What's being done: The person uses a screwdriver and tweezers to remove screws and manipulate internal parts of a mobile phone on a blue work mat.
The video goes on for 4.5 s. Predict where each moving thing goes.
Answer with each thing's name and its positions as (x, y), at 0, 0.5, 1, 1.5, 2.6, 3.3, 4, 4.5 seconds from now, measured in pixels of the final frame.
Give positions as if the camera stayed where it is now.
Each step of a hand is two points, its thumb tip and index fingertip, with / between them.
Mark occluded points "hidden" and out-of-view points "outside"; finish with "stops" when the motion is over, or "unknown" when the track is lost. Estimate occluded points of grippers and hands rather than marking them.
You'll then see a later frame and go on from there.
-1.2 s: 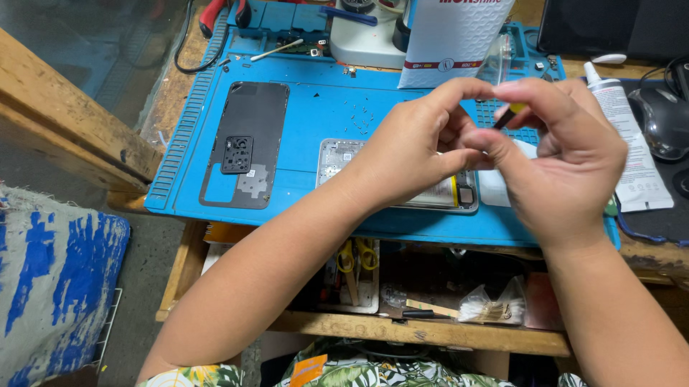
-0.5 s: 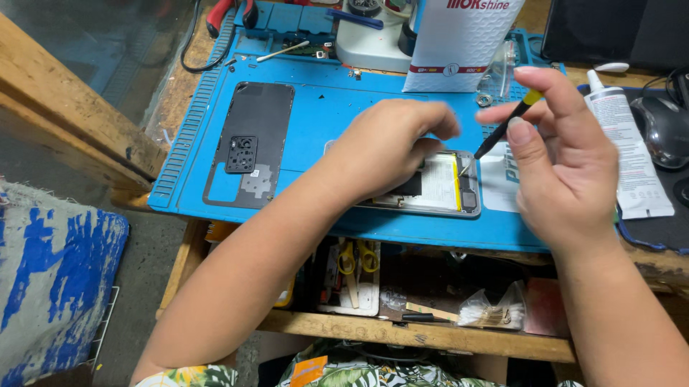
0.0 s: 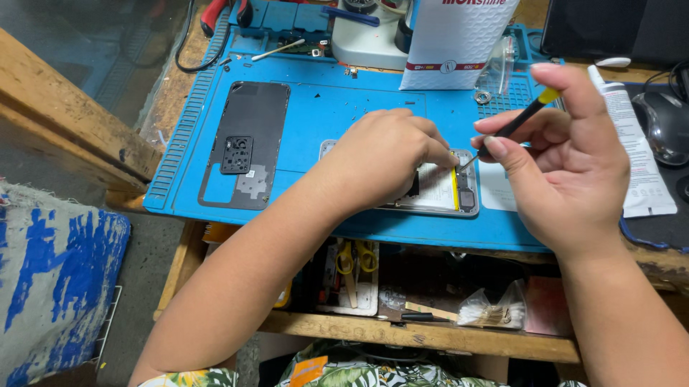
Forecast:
black precision screwdriver with yellow cap: (506, 130) (506, 131) (493, 142) (497, 134) (504, 133) (499, 139) (508, 134) (547, 123)
left hand: (410, 161)/(453, 165) (419, 166)/(456, 171) (414, 169)/(455, 171) (408, 165)/(451, 173) (438, 176)/(449, 168) (439, 176)/(447, 170) (442, 184)/(449, 171) (458, 164)/(459, 138)
right hand: (492, 142)/(535, 75) (490, 146)/(529, 76) (480, 157)/(511, 94) (478, 150)/(513, 84) (483, 153)/(530, 80) (476, 156)/(513, 85) (489, 145)/(538, 80) (519, 136)/(597, 91)

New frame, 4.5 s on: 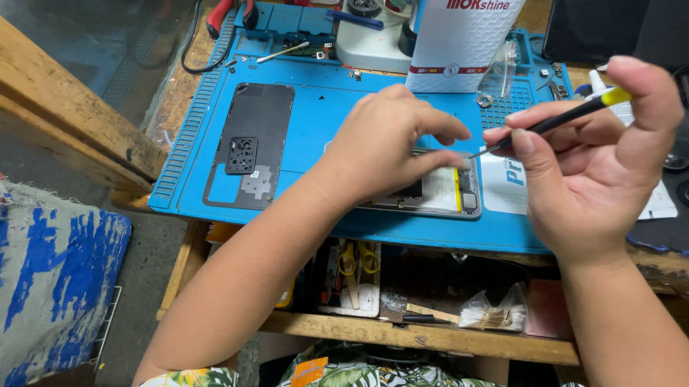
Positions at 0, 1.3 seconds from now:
black precision screwdriver with yellow cap: (549, 125) (538, 110)
left hand: (461, 165)/(462, 140) (348, 127)/(343, 122)
right hand: (521, 138)/(599, 93) (524, 127)/(570, 53)

